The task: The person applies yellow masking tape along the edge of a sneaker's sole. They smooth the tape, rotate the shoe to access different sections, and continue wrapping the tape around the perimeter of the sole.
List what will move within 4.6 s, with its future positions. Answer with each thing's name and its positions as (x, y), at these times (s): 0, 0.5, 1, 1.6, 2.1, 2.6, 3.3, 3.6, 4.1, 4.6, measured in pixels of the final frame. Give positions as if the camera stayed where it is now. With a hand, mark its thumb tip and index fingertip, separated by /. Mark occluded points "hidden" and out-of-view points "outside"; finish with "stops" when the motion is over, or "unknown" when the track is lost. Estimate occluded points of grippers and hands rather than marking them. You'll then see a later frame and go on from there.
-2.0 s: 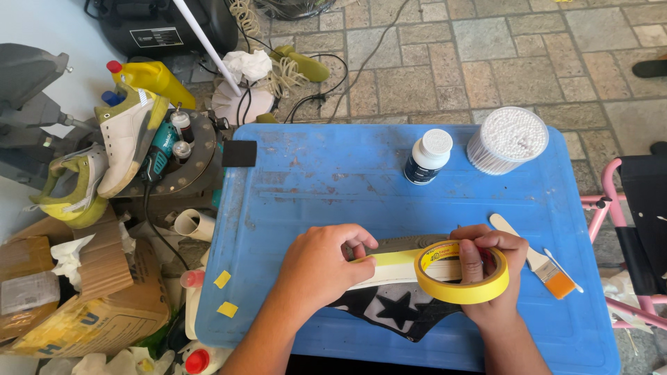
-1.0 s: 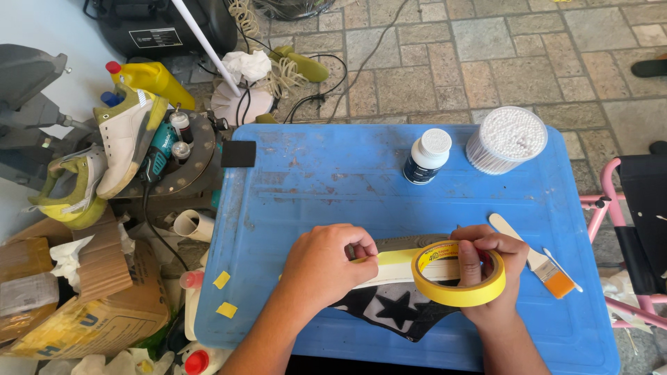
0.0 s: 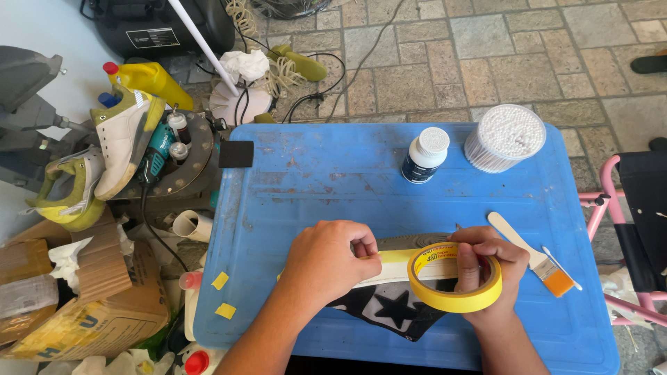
yellow masking tape roll: (454, 276) (454, 277) (456, 275) (456, 275) (457, 274) (459, 273) (457, 275) (468, 272) (484, 273) (486, 271)
left hand: (374, 265)/(369, 261) (376, 262)/(375, 256) (377, 262)/(376, 258) (380, 266)/(375, 258) (382, 265)/(376, 257) (382, 258)/(378, 254) (387, 256)/(385, 253) stops
right hand: (463, 245)/(489, 246) (462, 247)/(489, 248) (450, 251)/(490, 247) (458, 249)/(491, 246) (458, 248)/(491, 245) (459, 248)/(492, 245) (460, 247)/(493, 246) (473, 244)/(508, 249) (494, 240)/(524, 246) (503, 246)/(501, 237)

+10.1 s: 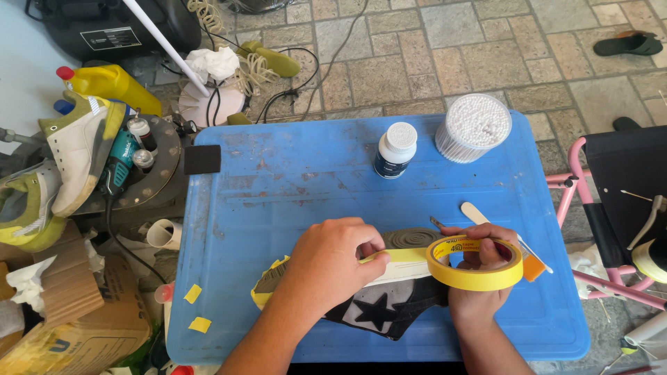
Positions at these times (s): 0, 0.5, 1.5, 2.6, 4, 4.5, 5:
right hand: (491, 241)/(480, 232) (492, 236)/(476, 228) (480, 245)/(477, 229) (491, 244)/(490, 230) (495, 239)/(501, 228) stops

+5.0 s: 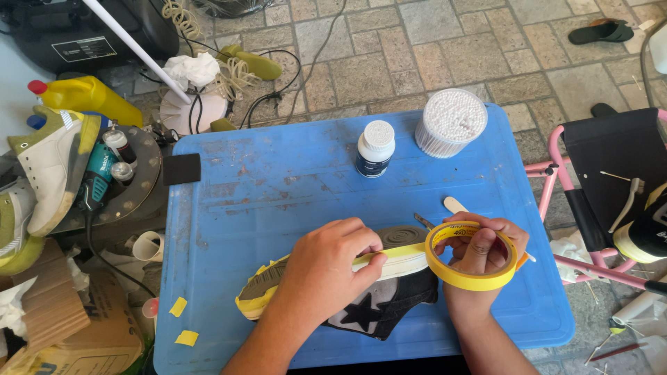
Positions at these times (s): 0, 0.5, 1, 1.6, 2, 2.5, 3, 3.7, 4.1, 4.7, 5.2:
black sneaker with star: (363, 295) (366, 295) (370, 294) (375, 293) (376, 293) (377, 293) (378, 294) (378, 293) (375, 292) (366, 291) (349, 287)
left hand: (382, 256)/(371, 254) (386, 255)/(376, 253) (392, 251)/(382, 248) (397, 251)/(390, 248) (402, 249)/(392, 247) (403, 249)/(391, 247) (409, 249)/(392, 247) (410, 248)/(391, 247) (400, 251)/(393, 245) (387, 246)/(390, 238) (352, 247)/(357, 237)
right hand: (487, 232)/(490, 224) (488, 229)/(488, 221) (453, 226)/(482, 217) stops

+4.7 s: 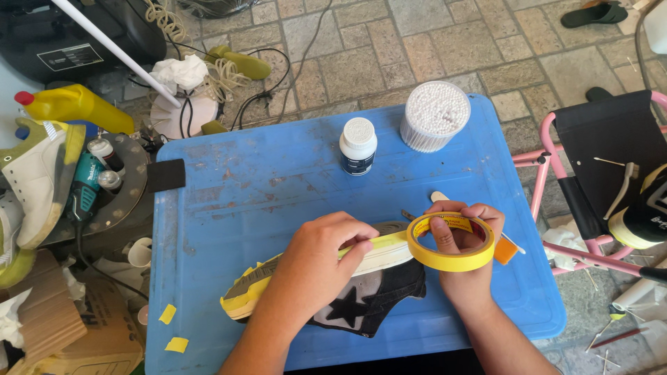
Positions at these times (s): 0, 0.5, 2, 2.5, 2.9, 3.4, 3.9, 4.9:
black sneaker with star: (348, 290) (330, 286) (357, 289) (350, 298) (357, 296) stops
yellow masking tape roll: (450, 241) (450, 240) (450, 240) (457, 258) stops
left hand: (367, 243)/(371, 236) (333, 246)/(338, 236) (393, 240)/(383, 235) (397, 253)/(389, 244) (402, 252)/(394, 244) (405, 251)/(393, 244) (400, 248)/(395, 243) (397, 251)/(396, 242)
right hand: (435, 223)/(465, 212) (435, 222)/(464, 211) (438, 223)/(466, 214) (446, 242)/(467, 234) (451, 244)/(475, 237) stops

